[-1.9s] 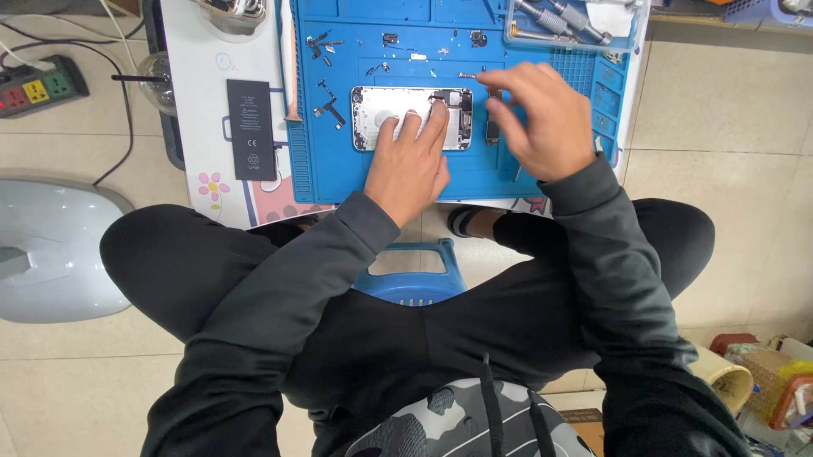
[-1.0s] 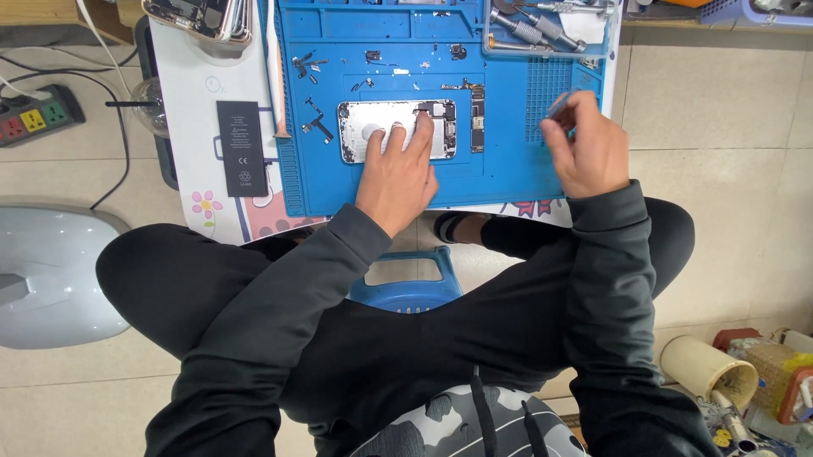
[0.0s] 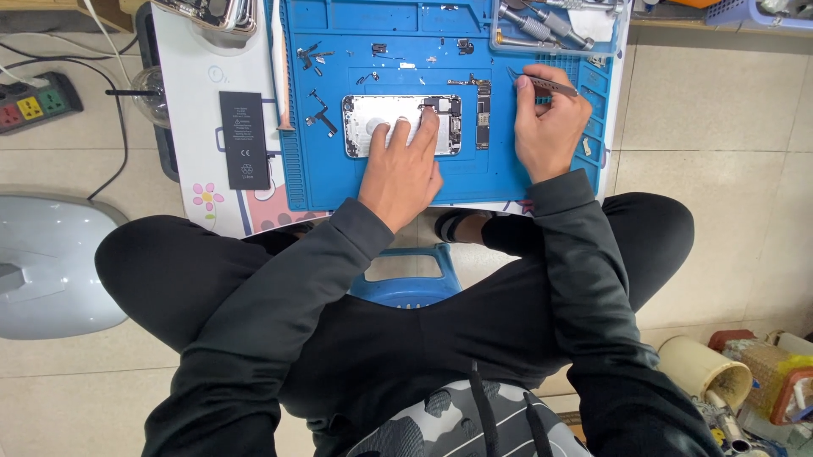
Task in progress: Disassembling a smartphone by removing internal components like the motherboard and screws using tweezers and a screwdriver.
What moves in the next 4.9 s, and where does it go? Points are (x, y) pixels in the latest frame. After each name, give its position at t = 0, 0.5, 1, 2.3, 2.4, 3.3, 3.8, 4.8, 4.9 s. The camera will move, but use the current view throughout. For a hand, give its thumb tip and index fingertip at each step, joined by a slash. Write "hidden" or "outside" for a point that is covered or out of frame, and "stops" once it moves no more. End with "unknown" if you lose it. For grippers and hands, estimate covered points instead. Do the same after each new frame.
curved metal tweezers: (544, 83) (535, 110) (492, 133) (479, 160) (480, 161) (477, 156) (476, 156) (489, 110) (483, 111)
left hand: (437, 160)/(430, 119) (441, 156)/(429, 117) (435, 141)/(436, 133) (437, 140)/(432, 138) (437, 139)/(431, 138) (438, 140)/(429, 136) (437, 139)/(428, 135) (443, 140)/(436, 123) (443, 140)/(436, 123)
right hand: (524, 77)/(523, 72) (506, 109)/(504, 109) (462, 140)/(456, 138) (460, 149)/(450, 155) (460, 150)/(448, 156) (451, 146)/(443, 152) (451, 146)/(444, 152) (466, 108)/(460, 107) (463, 110)/(458, 108)

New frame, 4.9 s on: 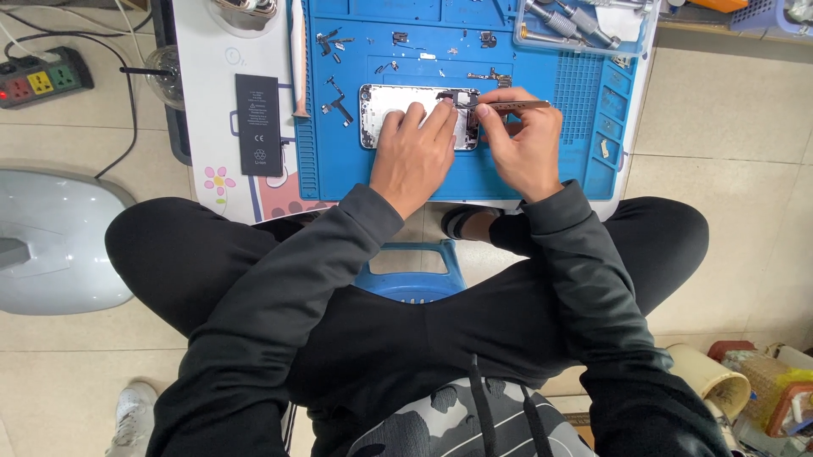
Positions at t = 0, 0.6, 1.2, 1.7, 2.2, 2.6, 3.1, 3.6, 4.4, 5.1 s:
curved metal tweezers: (506, 105) (498, 106) (498, 106) (499, 107) (499, 107) (499, 107) (497, 107) (496, 110) (526, 102) (548, 141)
right hand: (484, 104)/(479, 102) (478, 106)/(473, 101) (477, 106)/(473, 102) (478, 105)/(472, 103) (478, 107)/(472, 104) (479, 107)/(473, 104) (480, 106)/(474, 103) (477, 108)/(471, 106) (502, 99)/(500, 90) (558, 141)/(549, 127)

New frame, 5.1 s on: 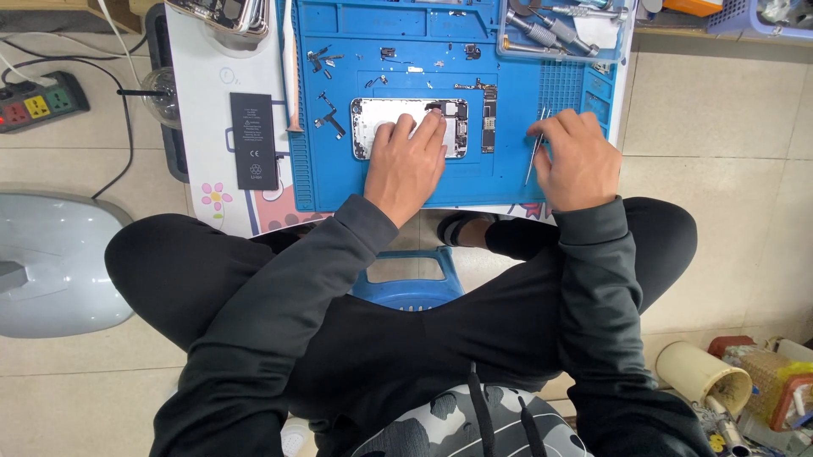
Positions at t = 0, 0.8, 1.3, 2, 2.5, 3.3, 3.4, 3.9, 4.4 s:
silver precision screwdriver with grey grip: (564, 33) (568, 33) (579, 47) (490, 98) (474, 102) (471, 102) (469, 103) (463, 100) (449, 108)
right hand: (545, 146)/(535, 132) (570, 33)/(580, 19) (567, 48)/(575, 33) (480, 101)/(475, 93) (464, 105)/(462, 98) (459, 108)/(459, 100) (457, 109)/(457, 100) (447, 106)/(455, 76) (457, 87)/(450, 87)

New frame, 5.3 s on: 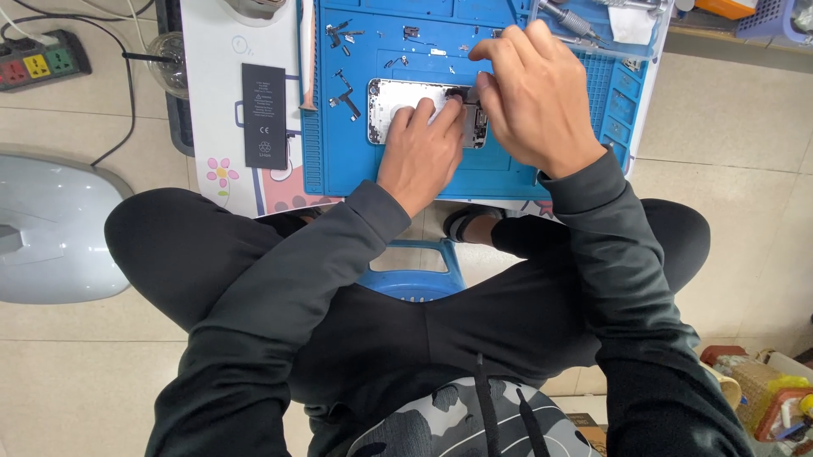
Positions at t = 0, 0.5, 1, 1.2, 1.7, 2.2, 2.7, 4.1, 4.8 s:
left hand: (461, 131)/(458, 110) (462, 134)/(460, 106) (460, 131)/(458, 101) (458, 129)/(457, 107) (463, 134)/(460, 104) (462, 135)/(460, 102) (458, 134)/(458, 109) (443, 114)/(442, 104) (442, 96)/(438, 99)
right hand: (485, 70)/(481, 56) (485, 67)/(478, 67) (475, 70)/(479, 76) (479, 70)/(468, 61) (482, 67)/(481, 69) (476, 69)/(481, 79) (477, 72)/(476, 60) (471, 94)/(476, 80) (461, 93)/(469, 88)

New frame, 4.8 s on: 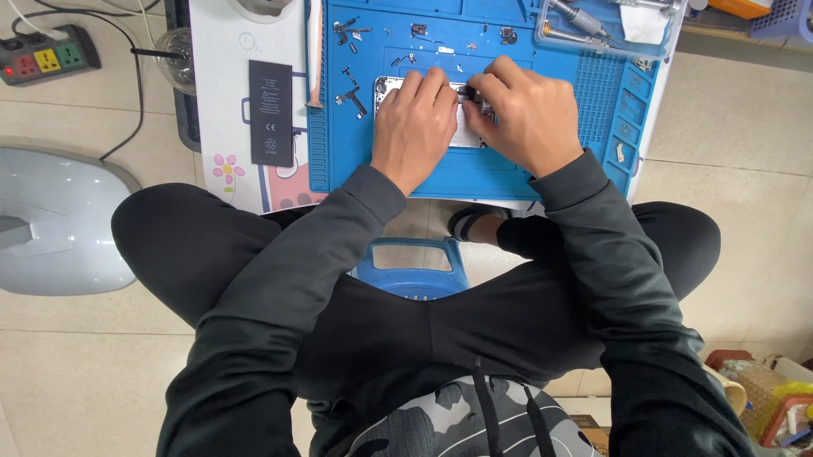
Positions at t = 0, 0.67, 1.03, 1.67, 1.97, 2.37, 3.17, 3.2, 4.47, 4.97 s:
silver precision screwdriver with grey grip: (473, 93) (462, 91) (458, 89) (471, 94) (466, 92) (474, 94) (480, 105) (479, 104) (483, 104) (677, 46)
left hand: (448, 96)/(444, 99) (449, 96)/(443, 102) (447, 96)/(441, 104) (450, 98)/(445, 100) (448, 97)/(444, 100) (439, 105)/(439, 116) (454, 117)/(450, 108) (454, 117)/(451, 106) (456, 116)/(456, 94) (460, 117)/(462, 88)
right hand: (468, 93)/(476, 88) (464, 93)/(482, 97) (477, 83)/(486, 105) (472, 93)/(469, 85) (463, 89)/(477, 92) (464, 91)/(469, 83) (475, 98)/(466, 94) (474, 98)/(466, 95) (472, 95)/(470, 96) (707, 1)/(646, 25)

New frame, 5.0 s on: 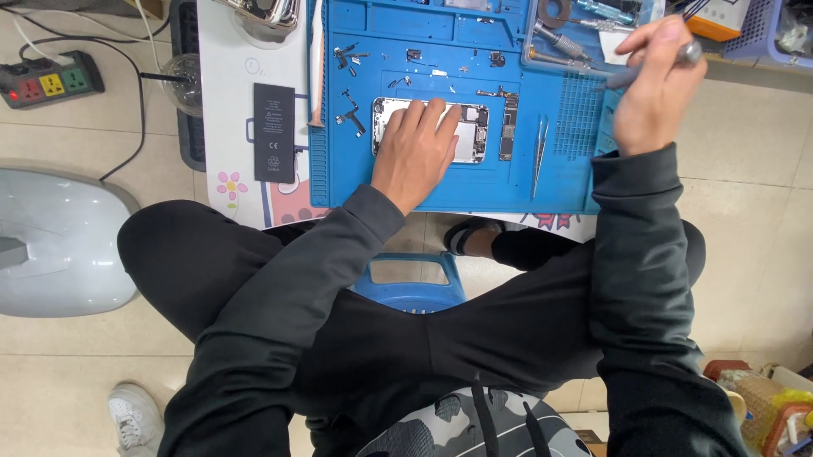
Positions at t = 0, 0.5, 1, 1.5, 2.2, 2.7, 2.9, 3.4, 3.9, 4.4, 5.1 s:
curved metal tweezers: (540, 155) (540, 155) (540, 155) (536, 165) (638, 92) (603, 88) (601, 88) (601, 89) (602, 88) (528, 125) (539, 150)
silver precision screwdriver with grey grip: (650, 67) (613, 39) (597, 48) stops
left hand: (454, 134)/(455, 108) (468, 154)/(454, 119) (466, 154)/(458, 119) (467, 154)/(459, 124) (464, 153)/(458, 118) (464, 152)/(457, 118) (464, 152)/(456, 118) (464, 153)/(456, 119) (463, 152)/(456, 121) (463, 143)/(468, 140) (472, 130)/(475, 126)
right hand: (673, 28)/(622, 49) (598, 35)/(607, 23) (599, 45)/(596, 36) (533, 158)/(530, 146) (631, 86)/(626, 76) (588, 79)/(585, 82) (587, 79)/(584, 84) (587, 78)/(583, 86) (588, 78)/(582, 85) (515, 122)/(504, 129) (505, 140)/(512, 139)

